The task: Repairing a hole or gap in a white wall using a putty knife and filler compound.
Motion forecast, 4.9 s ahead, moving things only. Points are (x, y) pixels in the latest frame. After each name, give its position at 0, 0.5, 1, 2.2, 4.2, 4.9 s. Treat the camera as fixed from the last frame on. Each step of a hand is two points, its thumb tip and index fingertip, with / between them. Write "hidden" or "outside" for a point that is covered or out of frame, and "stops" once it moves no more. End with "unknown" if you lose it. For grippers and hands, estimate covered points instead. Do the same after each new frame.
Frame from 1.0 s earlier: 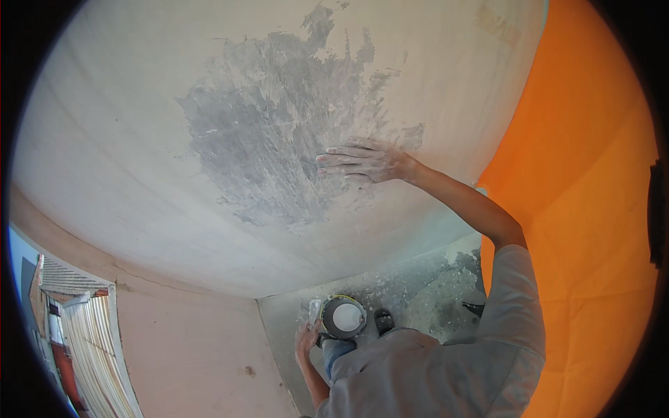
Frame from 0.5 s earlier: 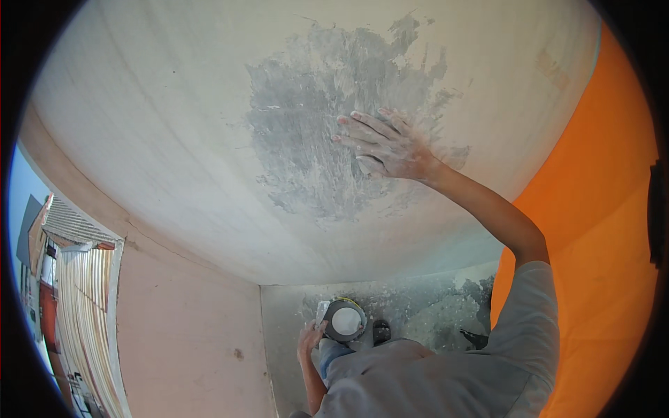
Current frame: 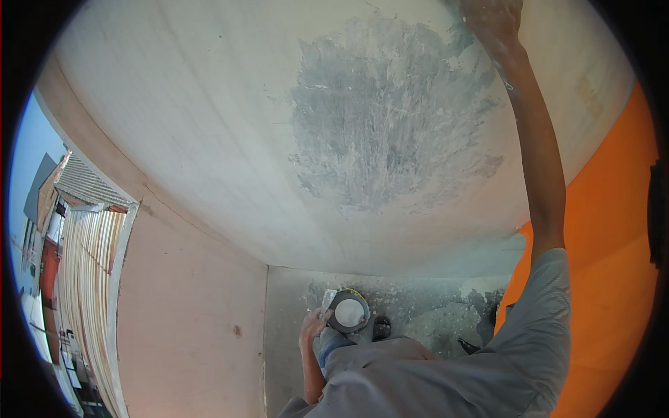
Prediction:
metal putty knife: (327, 302) (318, 306) (310, 305) (298, 321) (288, 329) (302, 319)
pale sandpaper piece: (403, 118) (400, 77) (386, 203) (372, 213) (278, 144) outside
left hand: (328, 313)/(322, 314) (321, 313)/(318, 313) (313, 315)/(310, 316) (302, 334)/(302, 334) (294, 337)/(295, 337) (303, 329)/(299, 329)
right hand: outside (399, 77)/(388, 45) (380, 194)/(358, 184) (363, 204)/(341, 195) (296, 142)/(274, 129) outside

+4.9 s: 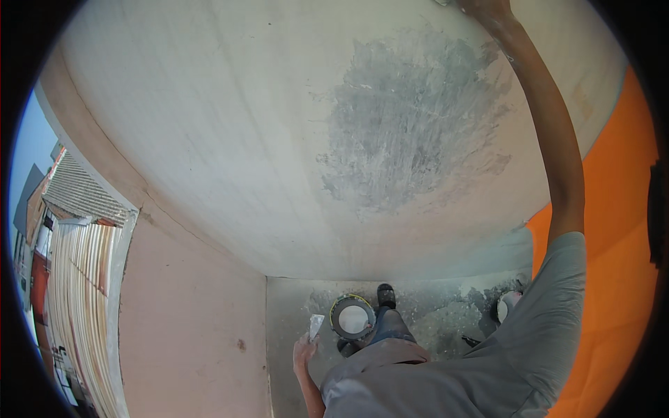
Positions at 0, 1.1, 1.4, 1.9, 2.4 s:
metal putty knife: (315, 327) (316, 324) (310, 327) (317, 319) (323, 314)
pale sandpaper piece: (444, 2) (433, 202) (441, 185) (433, 212) (500, 85)
left hand: (318, 337)/(312, 337) (316, 335)/(308, 338) (311, 335)/(303, 339) (319, 328)/(310, 333) (323, 322)/(314, 320)
right hand: outside (430, 194)/(435, 175) (446, 171)/(453, 151) (430, 203)/(436, 186) (516, 75)/(535, 61)

